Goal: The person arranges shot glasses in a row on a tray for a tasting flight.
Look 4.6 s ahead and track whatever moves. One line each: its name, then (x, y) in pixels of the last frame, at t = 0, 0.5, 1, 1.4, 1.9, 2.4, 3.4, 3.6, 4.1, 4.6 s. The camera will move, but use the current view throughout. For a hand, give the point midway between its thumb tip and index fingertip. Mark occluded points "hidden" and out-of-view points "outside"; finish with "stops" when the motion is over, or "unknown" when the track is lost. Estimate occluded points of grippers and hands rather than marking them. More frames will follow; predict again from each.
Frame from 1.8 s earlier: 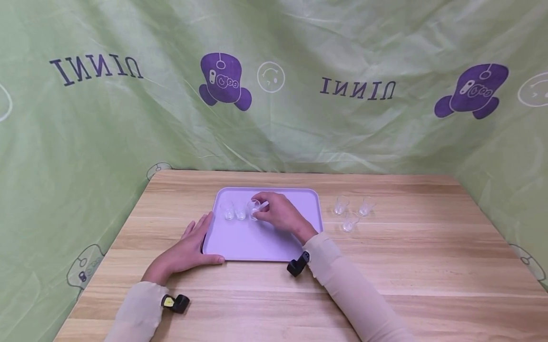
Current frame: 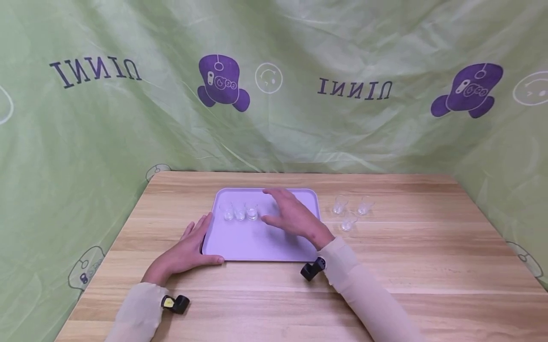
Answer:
right hand: (262, 204) (298, 196) (343, 202) (350, 208) (351, 215) (350, 220) stops

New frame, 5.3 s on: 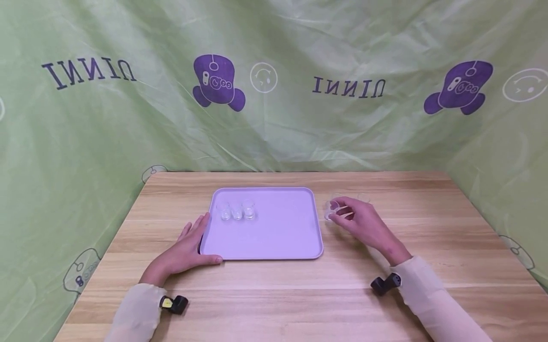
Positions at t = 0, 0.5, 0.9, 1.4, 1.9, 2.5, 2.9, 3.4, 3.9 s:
clear shot glass: (330, 211) (315, 207) (302, 204) (289, 206) (280, 207) (270, 209) (266, 209) stops
right hand: (330, 212) (315, 209) (301, 206) (287, 208) (278, 209) (269, 211) (265, 211) stops

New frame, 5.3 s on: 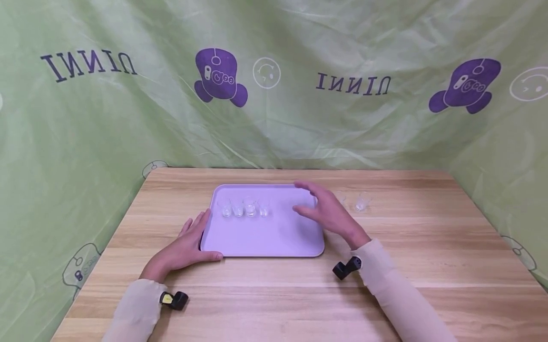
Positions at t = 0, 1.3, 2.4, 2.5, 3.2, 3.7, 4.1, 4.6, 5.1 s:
clear shot glass: (362, 202) (362, 202) (363, 203) (362, 203) (366, 196) (362, 192) (349, 191) (321, 196) (303, 200)
right hand: (294, 197) (361, 193) (362, 199) (363, 200) (365, 190) (361, 186) (347, 187) (320, 194) (302, 199)

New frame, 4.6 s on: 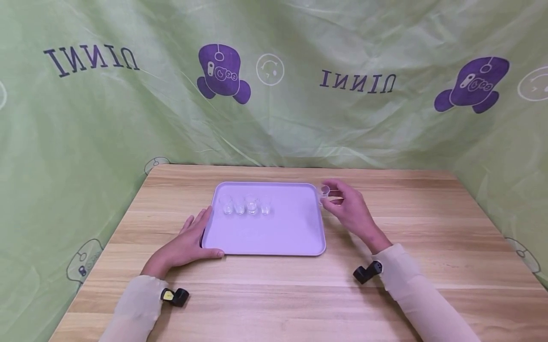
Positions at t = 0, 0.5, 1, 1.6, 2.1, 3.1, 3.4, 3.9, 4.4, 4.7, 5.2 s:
clear shot glass: (324, 195) (305, 199) (291, 202) (283, 204) (278, 203) stops
right hand: (322, 193) (304, 198) (290, 201) (282, 202) (277, 203) (276, 204) (279, 204) (291, 197) (317, 186) (330, 188) (340, 194)

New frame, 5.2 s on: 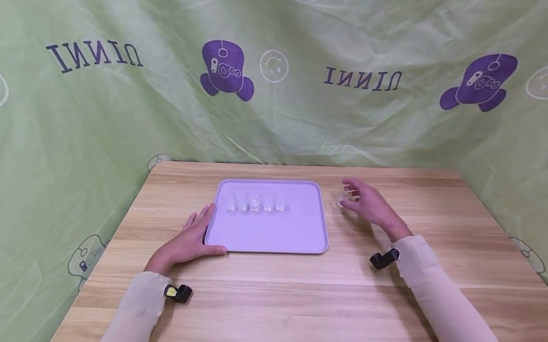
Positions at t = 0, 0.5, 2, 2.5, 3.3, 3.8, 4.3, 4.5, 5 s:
clear shot glass: (342, 199) (342, 198) (326, 193) (309, 199) (297, 202) stops
right hand: (343, 192) (342, 198) (323, 194) (306, 203) (294, 205) stops

